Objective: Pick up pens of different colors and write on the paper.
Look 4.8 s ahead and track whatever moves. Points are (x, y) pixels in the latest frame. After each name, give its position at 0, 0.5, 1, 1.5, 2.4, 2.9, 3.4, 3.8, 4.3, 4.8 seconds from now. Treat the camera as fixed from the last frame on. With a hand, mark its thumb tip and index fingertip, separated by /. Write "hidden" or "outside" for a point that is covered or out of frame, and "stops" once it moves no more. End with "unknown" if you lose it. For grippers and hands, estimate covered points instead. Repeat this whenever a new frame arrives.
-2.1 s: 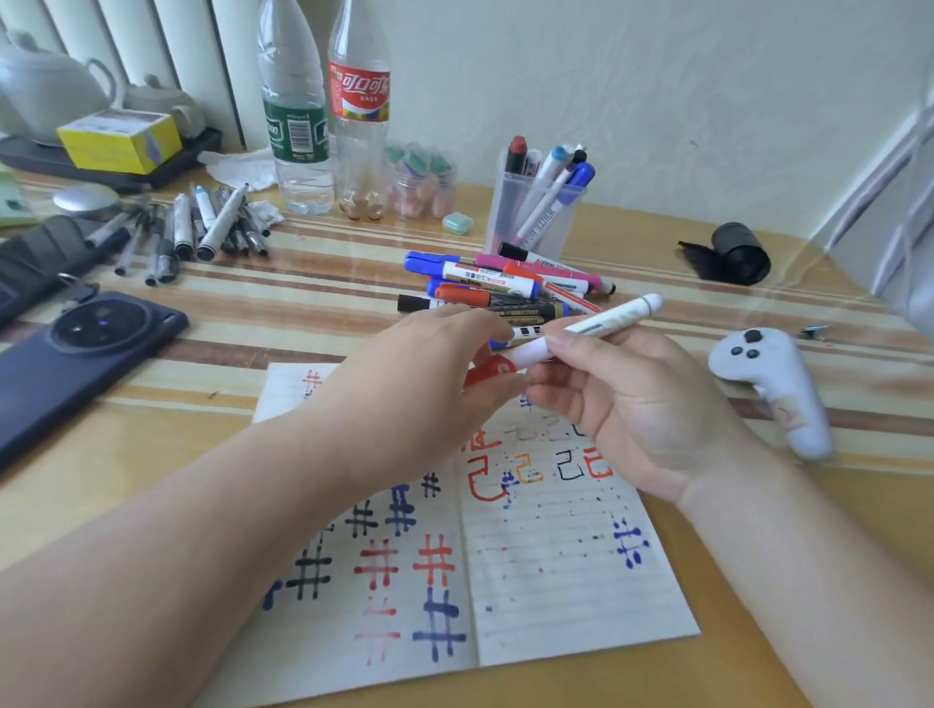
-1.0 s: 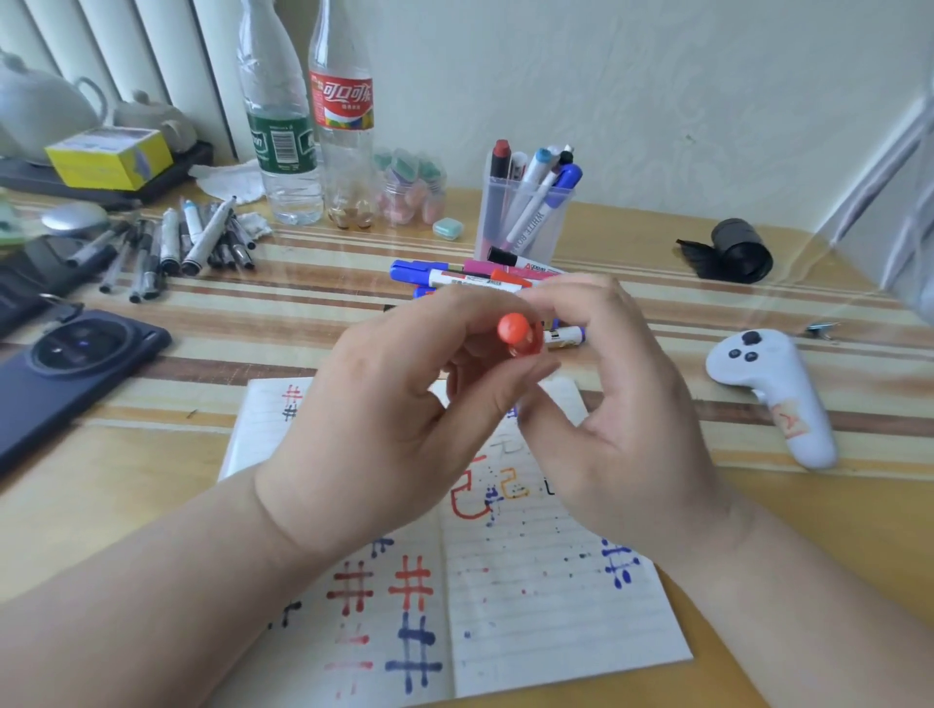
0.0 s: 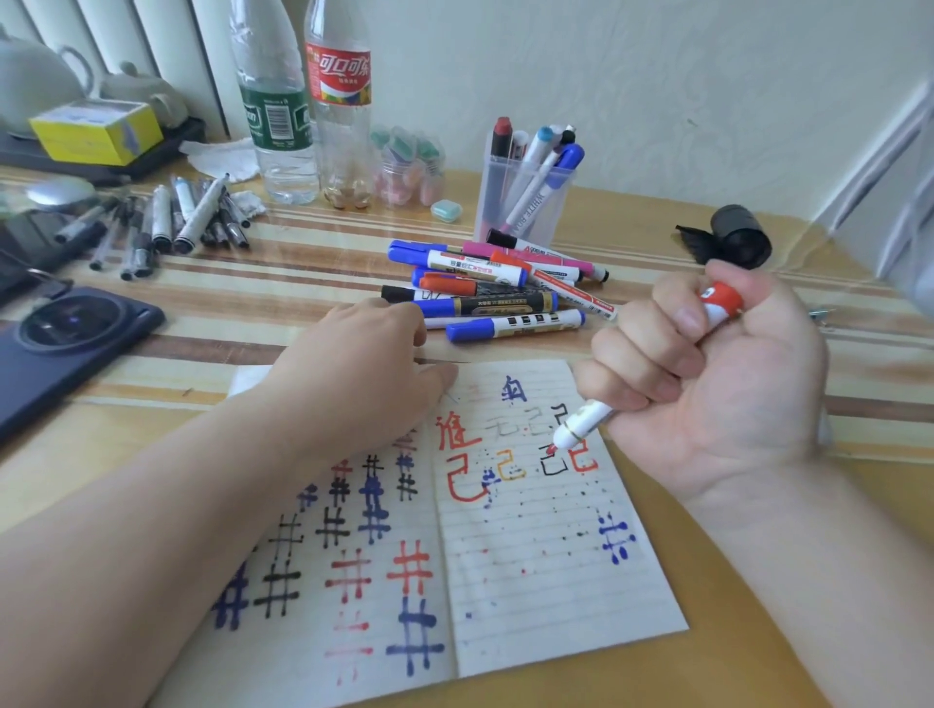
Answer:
white marker with red push button: (649, 365) (612, 340) (634, 357) (577, 392) (559, 404) (558, 407) (564, 399) (567, 395) (556, 406) (558, 406)
left hand: (457, 353)/(424, 339) (484, 336)/(455, 314) (467, 573)/(510, 402) (518, 553)/(519, 387) (511, 566)/(517, 386) (497, 536)/(514, 383) (480, 519)/(519, 377) (470, 484)/(509, 384) (512, 564)/(522, 381) (477, 488)/(508, 384)
right hand: (707, 265)/(704, 336) (652, 243)/(577, 348) (546, 398)/(547, 407) (502, 452)/(509, 449) (486, 455)/(500, 456) (477, 459)/(501, 457) (492, 446)/(514, 448) (500, 450)/(514, 456) (485, 462)/(501, 465) (483, 458)/(504, 462)

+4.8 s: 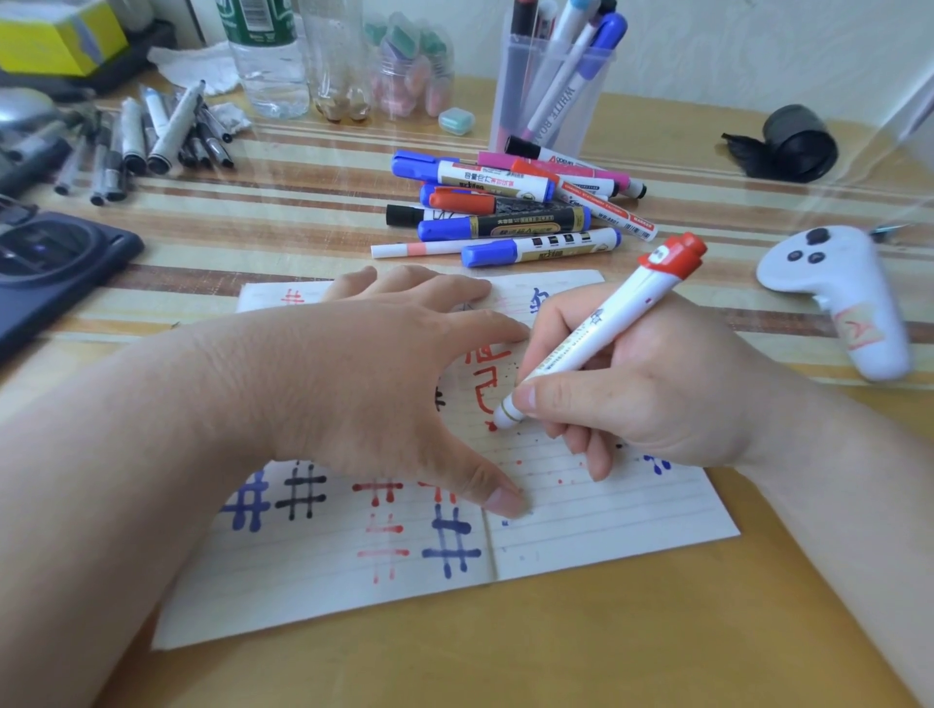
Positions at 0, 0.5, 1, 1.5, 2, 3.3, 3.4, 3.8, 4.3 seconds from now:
white marker with red push button: (600, 330) (600, 329) (599, 339) (605, 323) (677, 256) (713, 255) (716, 255) (675, 258) (719, 143)
left hand: (502, 426)/(534, 312) (505, 444)/(540, 311) (498, 394)/(541, 309) (495, 403)/(537, 318) (506, 406)/(539, 306) (495, 191)/(505, 214) (498, 176)/(510, 210) (522, 239)/(508, 237) (504, 274)/(504, 223)
right hand: (510, 392)/(535, 395) (518, 394)/(532, 396) (511, 406)/(532, 405) (527, 384)/(554, 399) (570, 302)/(586, 298) unknown

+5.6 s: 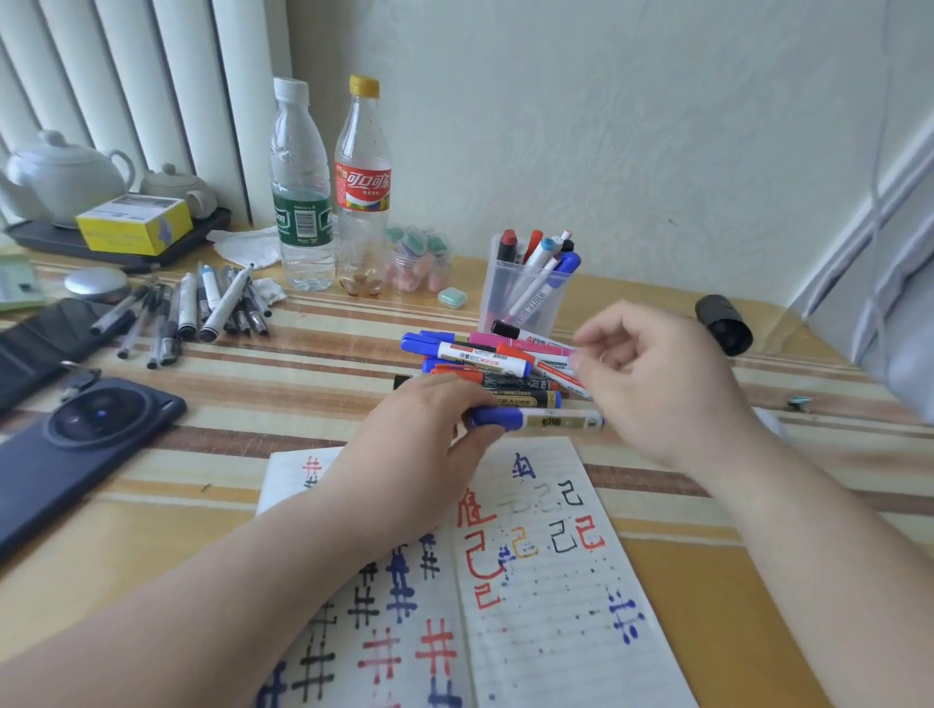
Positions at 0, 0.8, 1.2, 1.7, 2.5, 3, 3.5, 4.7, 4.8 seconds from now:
white and gold marker with blue end: (537, 419) (576, 436) (582, 433) (578, 434) (631, 459) (599, 480) (613, 510) (598, 504) (599, 505)
blue cap of white marker: (495, 419) (495, 466) (493, 468) (482, 465) (482, 443) (503, 461) (503, 455) (513, 471) (512, 469)
left hand: (503, 416)/(502, 411) (529, 469)/(544, 467) (550, 459)/(547, 474) (559, 462)/(564, 447) (484, 458)/(504, 430) (520, 479)/(515, 456) (520, 480)/(506, 458) (526, 491)/(518, 462) (528, 491)/(518, 462)
right hand: (573, 357)/(576, 349) (549, 452)/(533, 454) (554, 440)/(539, 465) (562, 435)/(548, 461) (582, 457)/(557, 481) (548, 520)/(557, 524) (547, 548)/(530, 536) (539, 546)/(555, 546) (540, 547)/(553, 546)

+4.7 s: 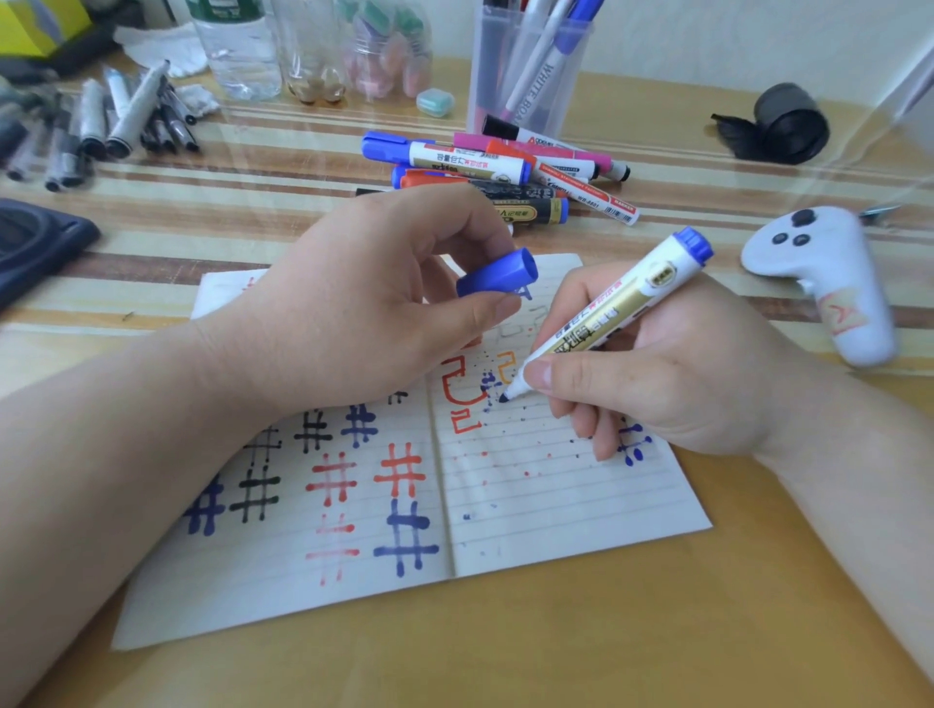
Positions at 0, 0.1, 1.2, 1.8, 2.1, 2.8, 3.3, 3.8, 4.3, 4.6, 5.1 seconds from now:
white and gold marker with blue end: (609, 314) (609, 314) (612, 315) (623, 304) (611, 319) (622, 313) (694, 244) (718, 243) (623, 245) (588, 271) (583, 283)
blue cap of white marker: (498, 276) (497, 274) (497, 276) (497, 276) (497, 277) (497, 277) (498, 282) (504, 293) (484, 249) (434, 231) (480, 252)
left hand: (514, 296)/(504, 263) (516, 296)/(505, 263) (512, 296)/(502, 264) (509, 297)/(503, 265) (514, 296)/(505, 263) (516, 300)/(508, 267) (522, 302)/(513, 268) (517, 316)/(512, 284) (532, 250)/(529, 255) (506, 209)/(491, 272) (484, 169)/(449, 253)
right hand: (529, 361)/(550, 364) (529, 362)/(548, 364) (532, 372)/(545, 372) (546, 364)/(564, 368) (528, 374)/(544, 373) (533, 357)/(553, 401) (594, 290)/(609, 286) (625, 276)/(622, 269) (667, 220)/(579, 191) (614, 255)/(581, 246) (586, 271)/(583, 264)

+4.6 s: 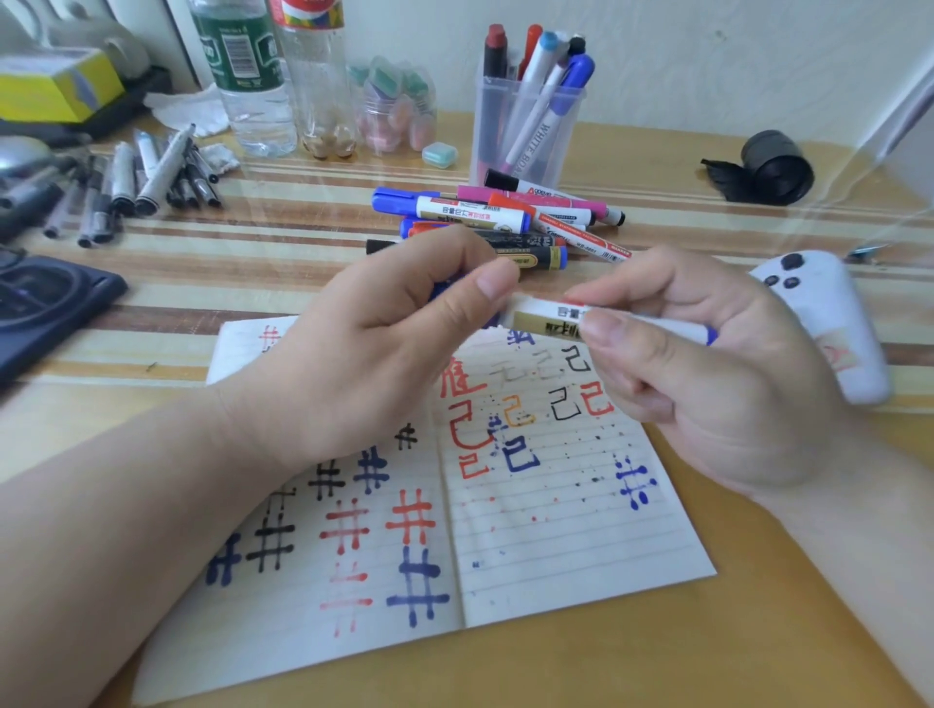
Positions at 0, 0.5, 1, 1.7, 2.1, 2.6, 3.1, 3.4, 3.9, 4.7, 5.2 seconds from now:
white and gold marker with blue end: (587, 321) (583, 332) (587, 278) (564, 293) outside (530, 7) (530, 7) (530, 7) hidden hidden hidden
black and gold marker with blue end: (521, 258) (521, 258) (521, 258) (521, 258) (521, 258) (521, 258) (492, 248) (496, 254) (544, 172) (685, 227) (825, 248)
blue cap of white marker: (442, 290) (485, 309) (496, 340) (517, 366) outside hidden hidden hidden hidden hidden hidden
blue cap of black marker: (420, 256) (420, 256) (420, 256) (420, 256) (420, 256) (420, 256) (440, 254) (454, 253) (482, 251) hidden hidden
left hand: (509, 272)/(495, 325) (487, 236)/(456, 311) (533, 354)/(501, 327) (452, 293)/(473, 292) (453, 294)/(483, 289) (455, 292)/(481, 287) (458, 295)/(485, 290) (454, 291)/(481, 288) (469, 258)/(469, 236) (558, 285)/(547, 318) (495, 308)/(539, 283)
right hand: (610, 316)/(579, 303) (584, 330)/(581, 321) (608, 267)/(606, 261) (580, 253)/(598, 181) outside outside (520, 278)/(496, 262) (524, 272)/(511, 255) (614, 143)/(614, 171) (558, 280)/(542, 284) (706, 217)/(757, 267)

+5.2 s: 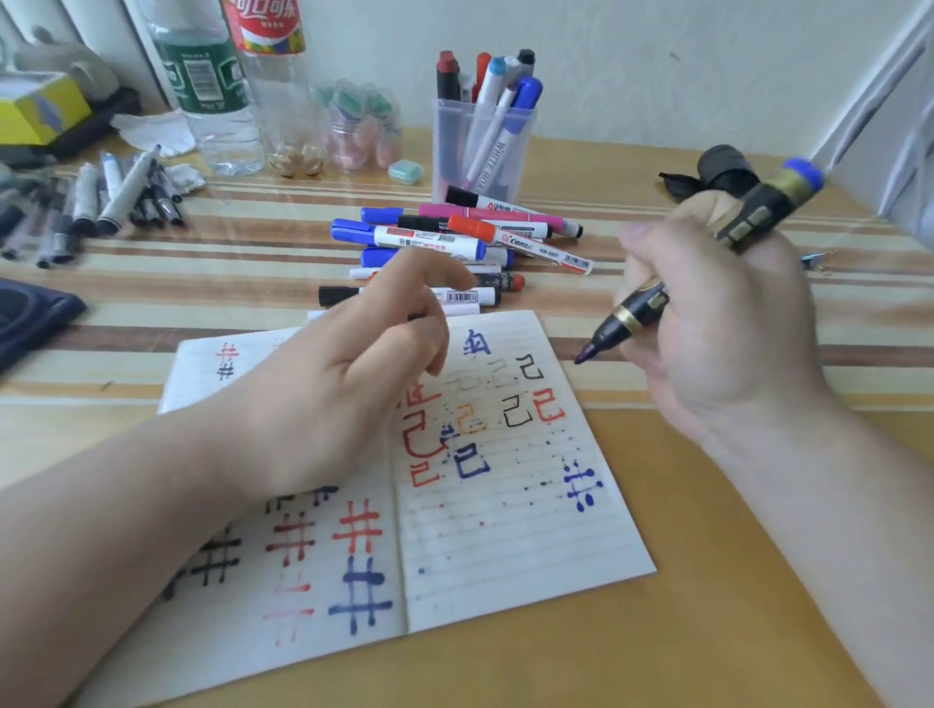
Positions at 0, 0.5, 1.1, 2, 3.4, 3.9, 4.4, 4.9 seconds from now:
black and gold marker with blue end: (698, 263) (636, 313) (603, 363) (605, 362) (601, 374) (604, 380) (620, 356) (636, 337)
blue cap of black marker: hidden (418, 364) (435, 386) (439, 399) (437, 401) (440, 401) (443, 403) (452, 378)
left hand: (434, 321)/(480, 296) (439, 371)/(493, 293) (469, 402)/(507, 345) (470, 415)/(503, 366) (469, 413)/(503, 367) (471, 417)/(500, 375) (477, 419)/(504, 382) (481, 402)/(468, 367)
right hand: (633, 232)/(682, 277) (511, 387)/(505, 374) (537, 408)/(550, 402) (542, 406)/(553, 404) (534, 419)/(542, 411) (528, 433)/(544, 424) (542, 415)/(573, 409) (576, 366)/(552, 345)

